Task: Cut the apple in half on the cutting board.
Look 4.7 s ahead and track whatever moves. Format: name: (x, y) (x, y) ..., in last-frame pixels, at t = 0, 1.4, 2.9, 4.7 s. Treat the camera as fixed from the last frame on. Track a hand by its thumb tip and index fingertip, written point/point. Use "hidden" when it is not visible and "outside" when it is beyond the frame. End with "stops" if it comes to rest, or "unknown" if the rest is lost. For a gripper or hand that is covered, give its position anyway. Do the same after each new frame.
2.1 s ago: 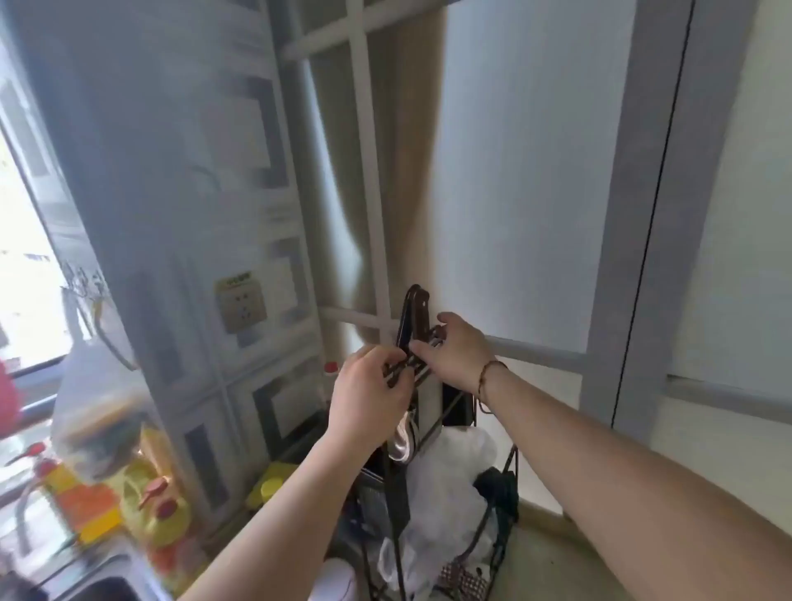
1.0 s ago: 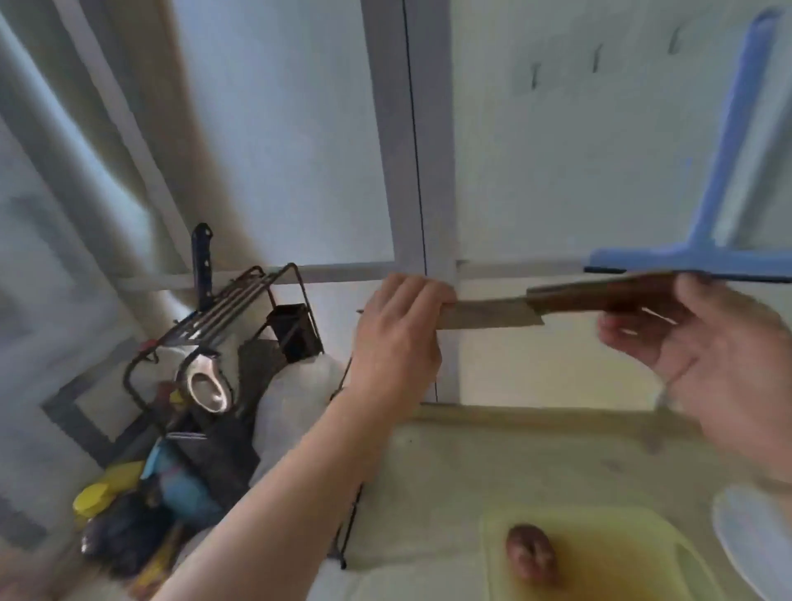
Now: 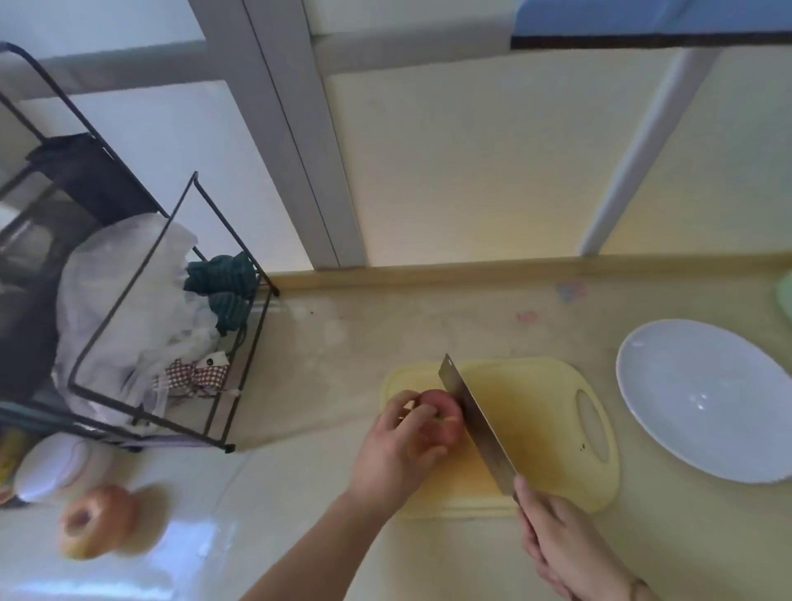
kitchen knife with wooden handle: (485, 436) (482, 442) (498, 437) (447, 455)
red apple: (437, 420) (465, 427) (499, 426) (499, 426)
left hand: (446, 453)/(436, 413) (471, 453)/(463, 431) (457, 466)/(426, 441) (441, 472)/(435, 450)
right hand: (514, 475)/(533, 534) (515, 472)/(527, 532) (544, 486)/(543, 531) (482, 488)/(484, 544)

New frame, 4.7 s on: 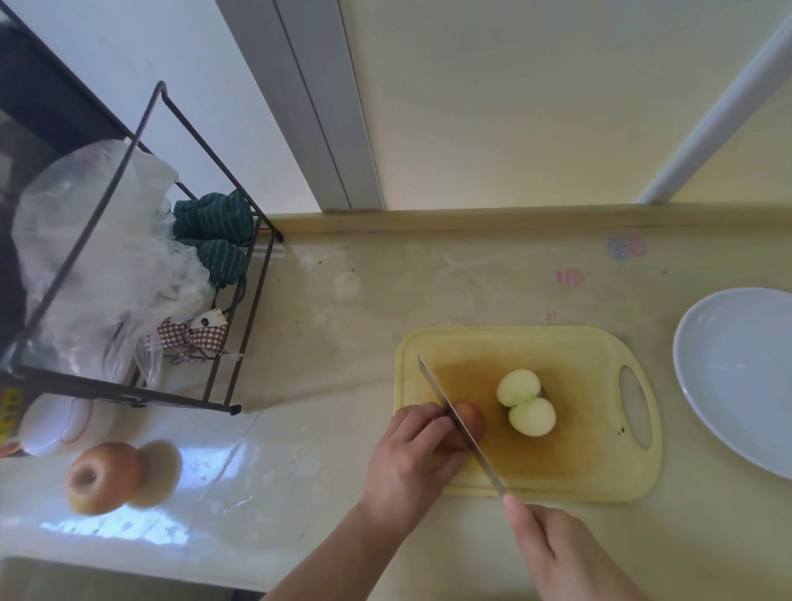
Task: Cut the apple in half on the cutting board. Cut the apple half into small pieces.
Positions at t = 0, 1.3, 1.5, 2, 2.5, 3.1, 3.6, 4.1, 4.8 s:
kitchen knife with wooden handle: (470, 440) (630, 411) (645, 421) (651, 431) (584, 436) (577, 458) (551, 438) (546, 428) (552, 430)
red apple: (526, 403) (526, 403) (526, 403) (544, 398) (540, 436) (545, 435) (547, 436) (544, 432) (553, 438)
red apple half: (462, 425) (458, 367) stops
left hand: (461, 448)/(455, 427) (471, 385)/(445, 344) (533, 366)/(493, 342) (553, 369)/(520, 366) (539, 466)/(529, 416) (536, 449)/(541, 440) (534, 448)/(535, 439) (526, 449)/(531, 430) (539, 450)/(542, 444)
right hand: (512, 490)/(505, 533) (692, 507)/(656, 559) (710, 516)/(675, 573) (710, 518)/(685, 574) (626, 500)/(654, 569) (615, 551)/outside (592, 495)/(605, 561) (577, 488)/(586, 554) (583, 488)/(594, 559)

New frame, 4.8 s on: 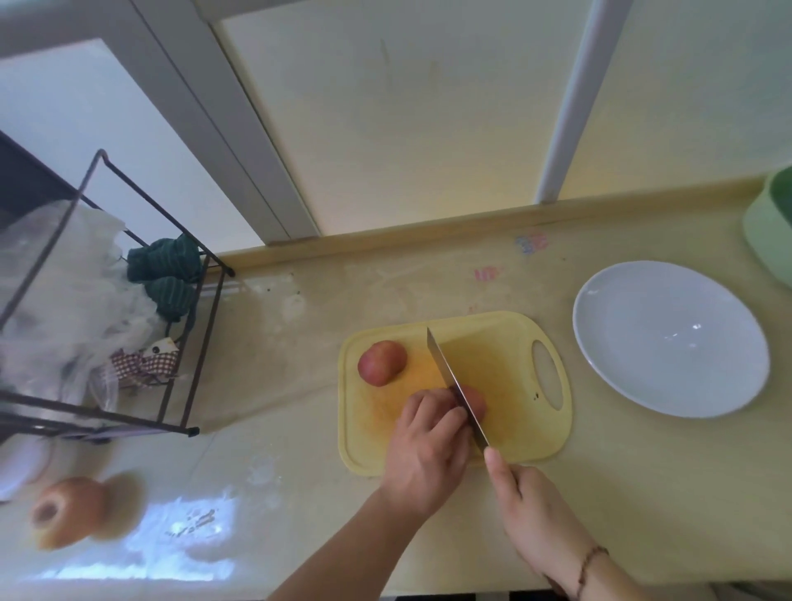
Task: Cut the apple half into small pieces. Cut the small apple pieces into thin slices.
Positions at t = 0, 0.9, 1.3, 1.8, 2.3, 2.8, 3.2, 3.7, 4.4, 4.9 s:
kitchen knife with wooden handle: (462, 398) (459, 402) (459, 399) (458, 395) (460, 390) (488, 375) (502, 359) (507, 375) (463, 382) (468, 393)
red apple: (467, 406) (448, 409) (459, 408) (462, 409) (469, 404) (469, 404) (469, 404) (440, 382) (460, 408) (462, 414)
red apple quarter: hidden hidden hidden hidden (431, 406) (415, 382) (395, 353) stops
left hand: (462, 422)/(465, 417) (345, 425)/(335, 449) (461, 433)/(451, 392) (455, 439)/(448, 397) (442, 416)/(431, 382) (426, 395)/(417, 356) (418, 369)/(403, 320) (449, 376)/(445, 360) (479, 426)/(452, 385) (463, 413)/(460, 403)
right hand: (490, 443)/(505, 504) (486, 450)/(506, 502) (489, 443)/(499, 504) (487, 443)/(496, 501) (491, 446)/(511, 508) (521, 427)/(525, 493) (527, 410)/(544, 469) (534, 423)/(544, 481) (499, 423)/(521, 474) (508, 438)/(537, 492)

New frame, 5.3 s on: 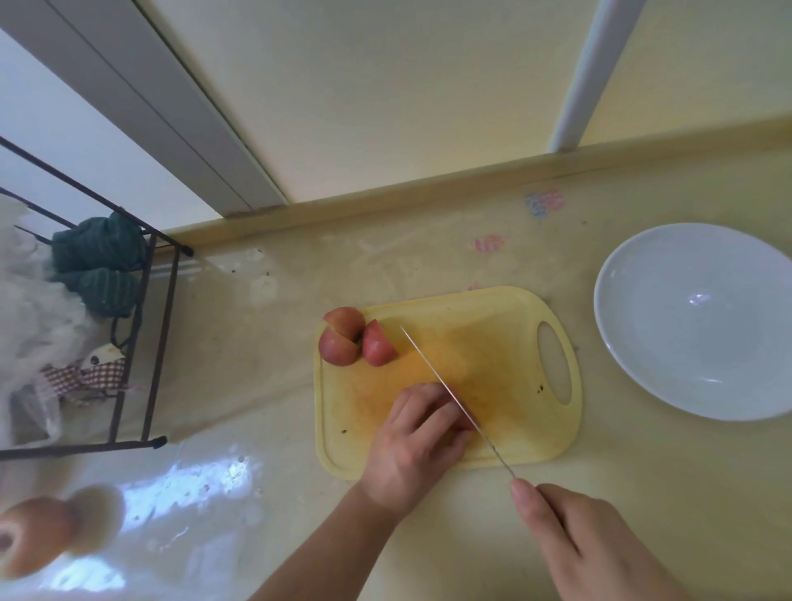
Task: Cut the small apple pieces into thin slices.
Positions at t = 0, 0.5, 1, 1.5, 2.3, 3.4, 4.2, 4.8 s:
kitchen knife with wooden handle: (464, 411) (467, 406) (458, 393) (456, 382) (464, 415) (471, 387) (471, 415) (467, 411)
right hand: (546, 506)/(552, 538) (524, 477)/(555, 529) (505, 459)/(537, 515) (505, 444)/(528, 498) (542, 511)/(546, 545) (523, 436)/(549, 498) (539, 512)/(552, 544) (523, 485)/(549, 538)

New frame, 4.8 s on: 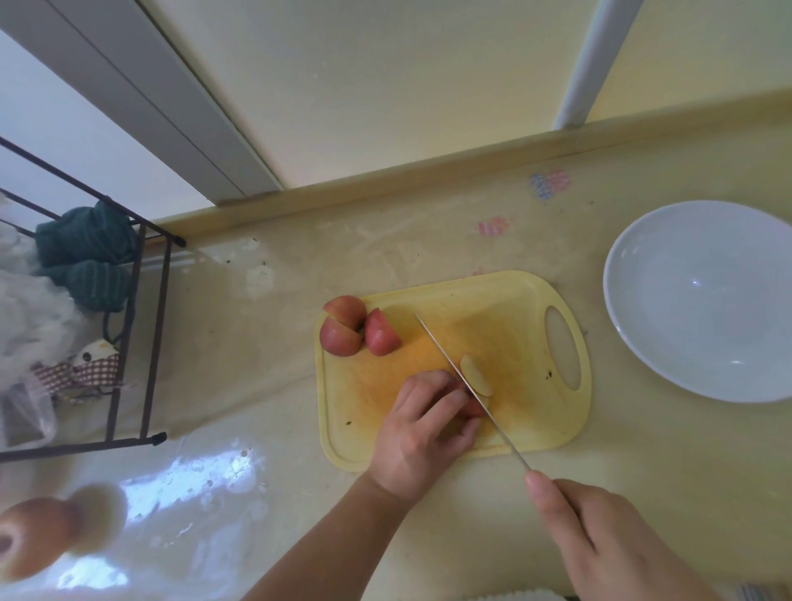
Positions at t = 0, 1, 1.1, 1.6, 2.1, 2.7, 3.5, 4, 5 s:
kitchen knife with wooden handle: (478, 400) (472, 372) (466, 386) (471, 398) (468, 389) (456, 374) (448, 379) (441, 364) (482, 401)
thin pale apple slices: hidden hidden (481, 398) (481, 398) (481, 398) (481, 398) (484, 395) (494, 396) (488, 361)
left hand: (468, 406)/(465, 391) (471, 408)/(464, 394) (469, 407)/(463, 391) (470, 407)/(467, 391) (470, 405)/(464, 393) (471, 408)/(465, 394) (479, 442)/(462, 422) (501, 411)/(489, 381) (427, 315)/(424, 320)
right hand: (541, 477)/(565, 527) (527, 439)/(551, 497) (536, 471)/(545, 512) (525, 471)/(558, 528) (528, 462)/(554, 521) (502, 437)/(524, 493) (520, 472)/(540, 483) (522, 475)/(533, 456) (558, 497)/(587, 526)

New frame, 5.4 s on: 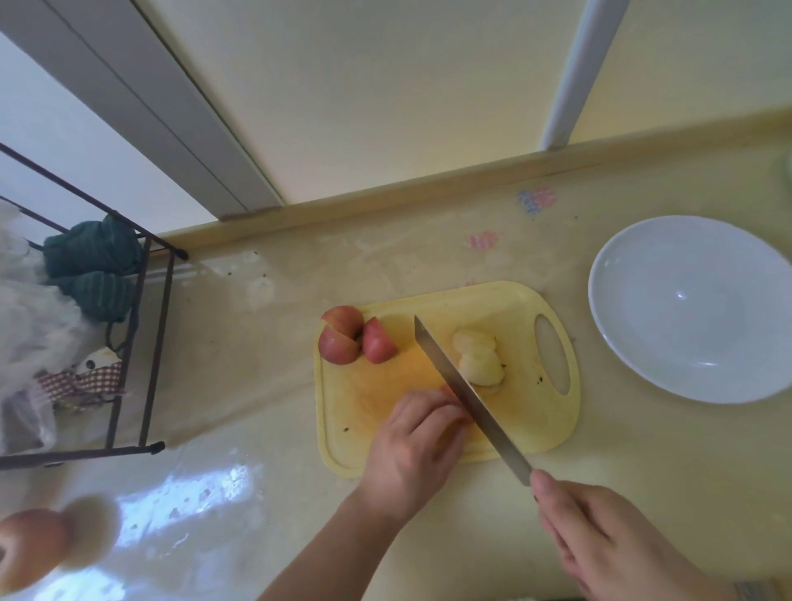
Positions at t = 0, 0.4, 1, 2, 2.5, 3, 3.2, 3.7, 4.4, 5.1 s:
kitchen knife with wooden handle: (476, 406) (467, 415) (463, 405) (452, 374) (460, 396) (460, 405) (458, 404) (451, 392) (442, 365) (449, 385)
right hand: (530, 473)/(570, 532) (525, 496)/(553, 546) (520, 484)/(551, 536) (498, 430)/(526, 486) (516, 474)/(547, 523) (517, 486)/(543, 535) (518, 477)/(536, 530) (501, 464)/(528, 514) (486, 418)/(511, 477) (502, 459)/(534, 514)

